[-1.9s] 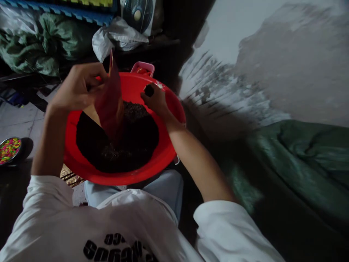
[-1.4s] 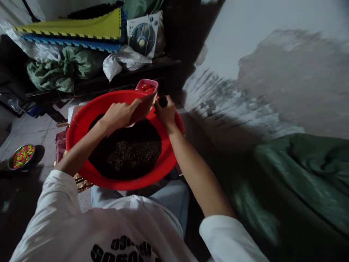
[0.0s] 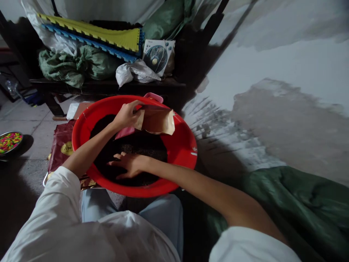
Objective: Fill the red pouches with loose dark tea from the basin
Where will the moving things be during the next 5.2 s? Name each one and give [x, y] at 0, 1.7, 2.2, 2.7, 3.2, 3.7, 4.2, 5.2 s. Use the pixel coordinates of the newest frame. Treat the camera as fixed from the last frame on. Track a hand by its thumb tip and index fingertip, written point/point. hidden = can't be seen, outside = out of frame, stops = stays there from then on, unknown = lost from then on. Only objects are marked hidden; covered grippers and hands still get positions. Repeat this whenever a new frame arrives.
red tea pouch with gold label: [147, 122] [144, 127] [149, 125] [148, 128] [146, 132] [139, 131] [146, 124] [146, 119]
loose dark tea: [131, 153] [136, 157] [131, 162] [128, 166] [168, 119] [153, 132] [136, 160] [124, 163]
right hand: [117, 178]/[109, 164] [149, 126]/[147, 112] [124, 182]/[125, 163] [126, 182]/[117, 170] [156, 116]/[159, 114] [139, 134]/[138, 123] [127, 177]/[131, 165] [122, 174]/[114, 166]

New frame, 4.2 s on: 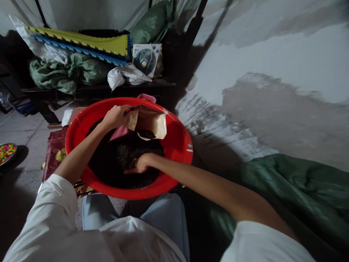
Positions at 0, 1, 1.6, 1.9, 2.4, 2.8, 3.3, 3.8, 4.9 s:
red tea pouch with gold label: [140, 124] [139, 119] [130, 135] [143, 135] [140, 135] [141, 134] [132, 114] [110, 99] [128, 109]
loose dark tea: [133, 162] [120, 165] [148, 124] [161, 116] [157, 117] [132, 160] [132, 160] [132, 160] [125, 168]
left hand: [128, 114]/[133, 107] [130, 100]/[122, 109] [138, 119]/[131, 122] [141, 115]/[131, 122] [141, 114]/[131, 120] [140, 112]/[130, 119] [113, 93]/[103, 103] [108, 74]/[101, 95] [120, 95]/[115, 105]
right hand: [125, 179]/[129, 167] [119, 176]/[111, 169] [138, 129]/[138, 120] [152, 114]/[149, 107] [145, 116]/[146, 110] [147, 119]/[146, 117] [149, 124]/[138, 108] [142, 142]/[146, 127] [128, 178]/[116, 170]

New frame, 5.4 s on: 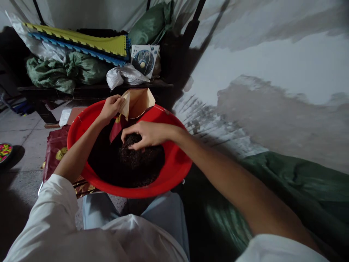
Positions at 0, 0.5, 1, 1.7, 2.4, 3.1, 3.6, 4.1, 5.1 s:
red tea pouch with gold label: [131, 109] [129, 111] [127, 108] [130, 109] [131, 110] [135, 119] [144, 131] [149, 129] [143, 125]
loose dark tea: [131, 141] [129, 156] [139, 155] [144, 155] [128, 167] stops
left hand: [123, 98]/[122, 105] [124, 98]/[123, 105] [120, 98]/[120, 104] [122, 98]/[122, 105] [123, 98]/[121, 106] [129, 109]/[123, 113] [128, 109]/[125, 99] unknown
right hand: [129, 150]/[125, 146] [137, 99]/[137, 85] [137, 160]/[140, 151] [142, 163]/[138, 157] [141, 86]/[138, 78] [156, 110]/[152, 114] [150, 103]/[153, 103] [169, 101]/[168, 105] [168, 109]/[169, 106]

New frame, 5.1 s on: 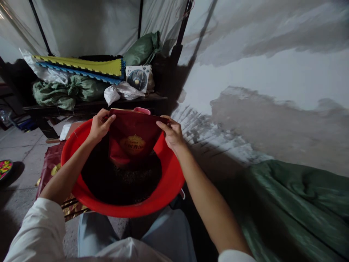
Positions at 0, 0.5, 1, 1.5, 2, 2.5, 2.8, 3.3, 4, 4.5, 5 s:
left hand: [117, 115]/[113, 119] [116, 116]/[111, 120] [117, 117]/[112, 120] [115, 117]/[112, 120] [116, 116]/[112, 120] [119, 120]/[116, 121] [121, 123]/[121, 119] [121, 123]/[122, 119] [121, 122]/[120, 119] [121, 121]/[122, 118] [122, 123]/[120, 121]
right hand: [156, 123]/[158, 120] [149, 123]/[153, 123] [146, 124]/[148, 122] [138, 122]/[140, 120] [137, 122]/[137, 121] [133, 124]/[132, 122] [129, 124]/[129, 122] [125, 123]/[124, 122] [123, 120]/[121, 120] [125, 122]/[124, 121] [127, 122]/[125, 122]

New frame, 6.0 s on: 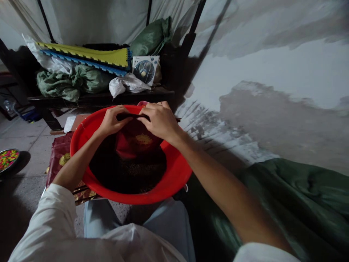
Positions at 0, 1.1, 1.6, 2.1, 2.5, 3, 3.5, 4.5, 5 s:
red tea pouch with gold label: [140, 139] [142, 139] [100, 69] [9, 176] [27, 235] [55, 230] [67, 232] [66, 238] [66, 238]
red tea pouch with gold label: [61, 156] [61, 156] [61, 156] [61, 156] [61, 156] [61, 156] [61, 156] [48, 164] [76, 80]
left hand: [133, 118]/[131, 118] [136, 120]/[132, 119] [52, 53]/[43, 53] outside [7, 225]/[7, 228] [48, 229]/[49, 232] [56, 229]/[53, 231] [37, 168]/[28, 172] [92, 118]/[89, 117]
right hand: [138, 117]/[137, 119] [148, 109]/[160, 112] [132, 143]/[134, 135] [120, 167]/[118, 154] [122, 167]/[119, 154] [122, 166]/[120, 153] [122, 164]/[123, 149] [124, 165]/[122, 152] [134, 125]/[127, 129]

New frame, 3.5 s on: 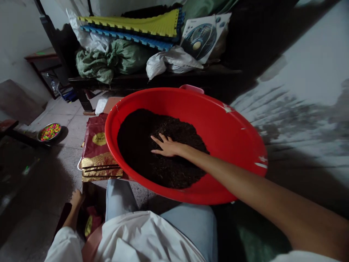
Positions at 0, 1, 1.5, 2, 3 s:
red tea pouch with gold label: [94, 195] [96, 202] [96, 202] hidden hidden
red tea pouch with gold label: [98, 141] [86, 137] [127, 37] [165, 124] [155, 134]
left hand: [85, 190]/[83, 191] [75, 140]/[68, 142] [131, 95]/[128, 94] unknown
right hand: [151, 151]/[152, 136] [152, 152]/[151, 139] [177, 109]/[163, 113] [181, 113]/[184, 115] [172, 135]/[165, 128]

